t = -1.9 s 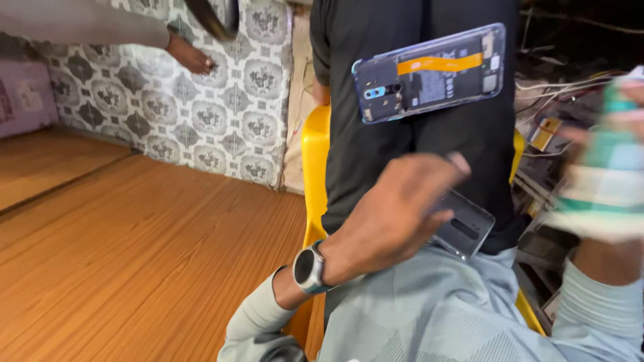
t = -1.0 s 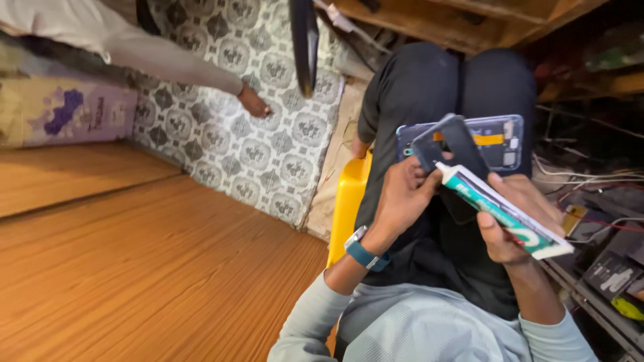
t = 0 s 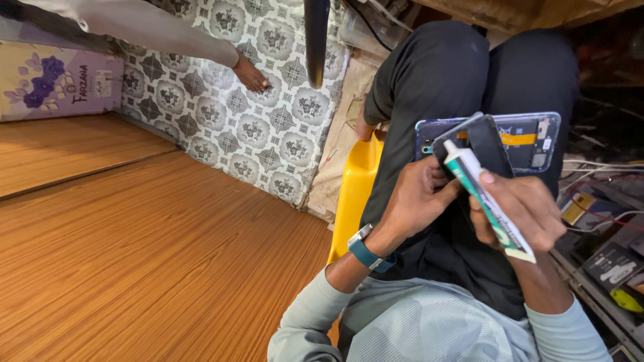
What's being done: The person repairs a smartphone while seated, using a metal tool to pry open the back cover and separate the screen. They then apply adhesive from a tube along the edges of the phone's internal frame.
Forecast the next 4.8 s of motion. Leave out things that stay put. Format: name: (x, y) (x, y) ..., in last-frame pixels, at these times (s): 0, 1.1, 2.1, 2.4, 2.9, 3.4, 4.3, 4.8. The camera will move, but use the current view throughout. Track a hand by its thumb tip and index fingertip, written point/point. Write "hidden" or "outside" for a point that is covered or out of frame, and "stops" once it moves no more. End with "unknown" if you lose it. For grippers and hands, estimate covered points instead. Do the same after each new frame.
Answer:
green and white adhesive tube: (488, 203) (510, 192) (538, 184) (559, 151) (600, 86) (554, 118) (487, 202) (485, 198)
dark phone back cover: (479, 163) (471, 170) (468, 160) (502, 156) (505, 143) (493, 130) (493, 140) (497, 141)
left hand: (462, 181)/(467, 169) (465, 180)/(464, 170) (462, 162)/(450, 177) (497, 172)/(493, 158) (485, 178)/(482, 155) (460, 147)/(466, 138) (455, 171)/(464, 155) (457, 170)/(464, 155)
right hand: (476, 191)/(487, 175) (495, 178)/(507, 165) (502, 164)/(518, 151) (480, 98)/(499, 79) (528, 93)/(552, 74) (496, 128)/(517, 109) (471, 195)/(487, 184) (472, 188)/(488, 178)

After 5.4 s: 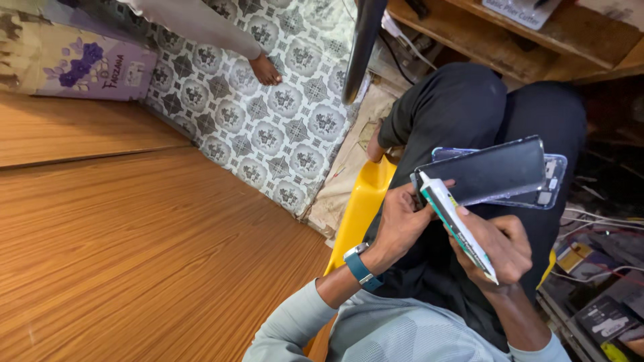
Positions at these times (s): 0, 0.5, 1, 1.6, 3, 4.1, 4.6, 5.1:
green and white adhesive tube: (458, 228) (460, 231) (492, 226) (524, 223) (539, 217) (618, 187) (531, 241) (493, 227)
dark phone back cover: (480, 173) (479, 177) (478, 177) (476, 180) (482, 181) (530, 259) (482, 186) (481, 187)
left hand: (444, 198)/(451, 185) (443, 202)/(448, 193) (445, 199)/(451, 186) (444, 200)/(448, 185) (450, 200)/(453, 186) (493, 290)/(502, 244) (468, 190)/(471, 179) (459, 197)/(463, 188)
right hand: (452, 219)/(464, 211) (453, 222)/(468, 214) (483, 215)/(501, 207) (511, 213)/(531, 207) (528, 209)/(548, 203) (594, 175)/(643, 163) (511, 237)/(532, 222) (478, 215)/(499, 208)

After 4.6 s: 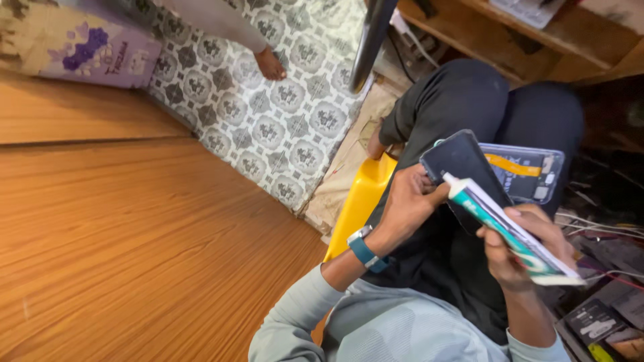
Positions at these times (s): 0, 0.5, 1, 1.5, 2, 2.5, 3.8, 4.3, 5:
green and white adhesive tube: (511, 231) (477, 218) (489, 206) (481, 208) (495, 203) (494, 198) (501, 225) (490, 221) (476, 223)
dark phone back cover: (469, 181) (468, 182) (466, 181) (467, 182) (464, 184) (458, 180) (493, 157) (491, 168) (489, 167)
left hand: (456, 184)/(459, 174) (448, 191)/(452, 183) (452, 186)/(455, 179) (455, 187)/(457, 179) (455, 186)/(456, 178) (452, 184)/(455, 172) (447, 191)/(450, 156) (438, 200)/(451, 154) (441, 198)/(450, 155)
right hand: (492, 227)/(513, 214) (463, 207)/(483, 200) (481, 194)/(496, 188) (475, 197)/(487, 198) (490, 194)/(504, 187) (488, 195)/(502, 188) (486, 215)/(499, 203) (475, 212)/(485, 205) (466, 212)/(480, 205)

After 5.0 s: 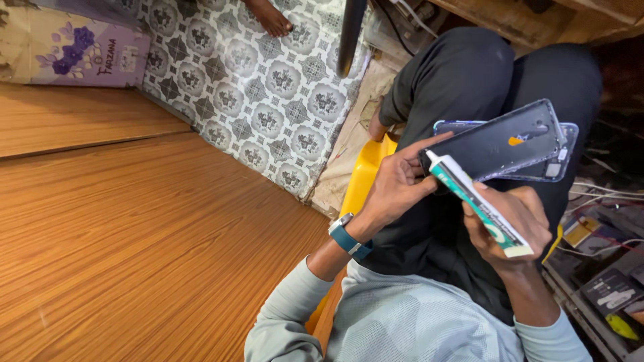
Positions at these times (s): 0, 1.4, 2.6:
green and white adhesive tube: (478, 205) (521, 192) (555, 174)
dark phone back cover: (491, 145) (488, 150) (475, 149)
right hand: (467, 194)/(482, 186) (510, 183)/(527, 172) (548, 162)/(568, 159)

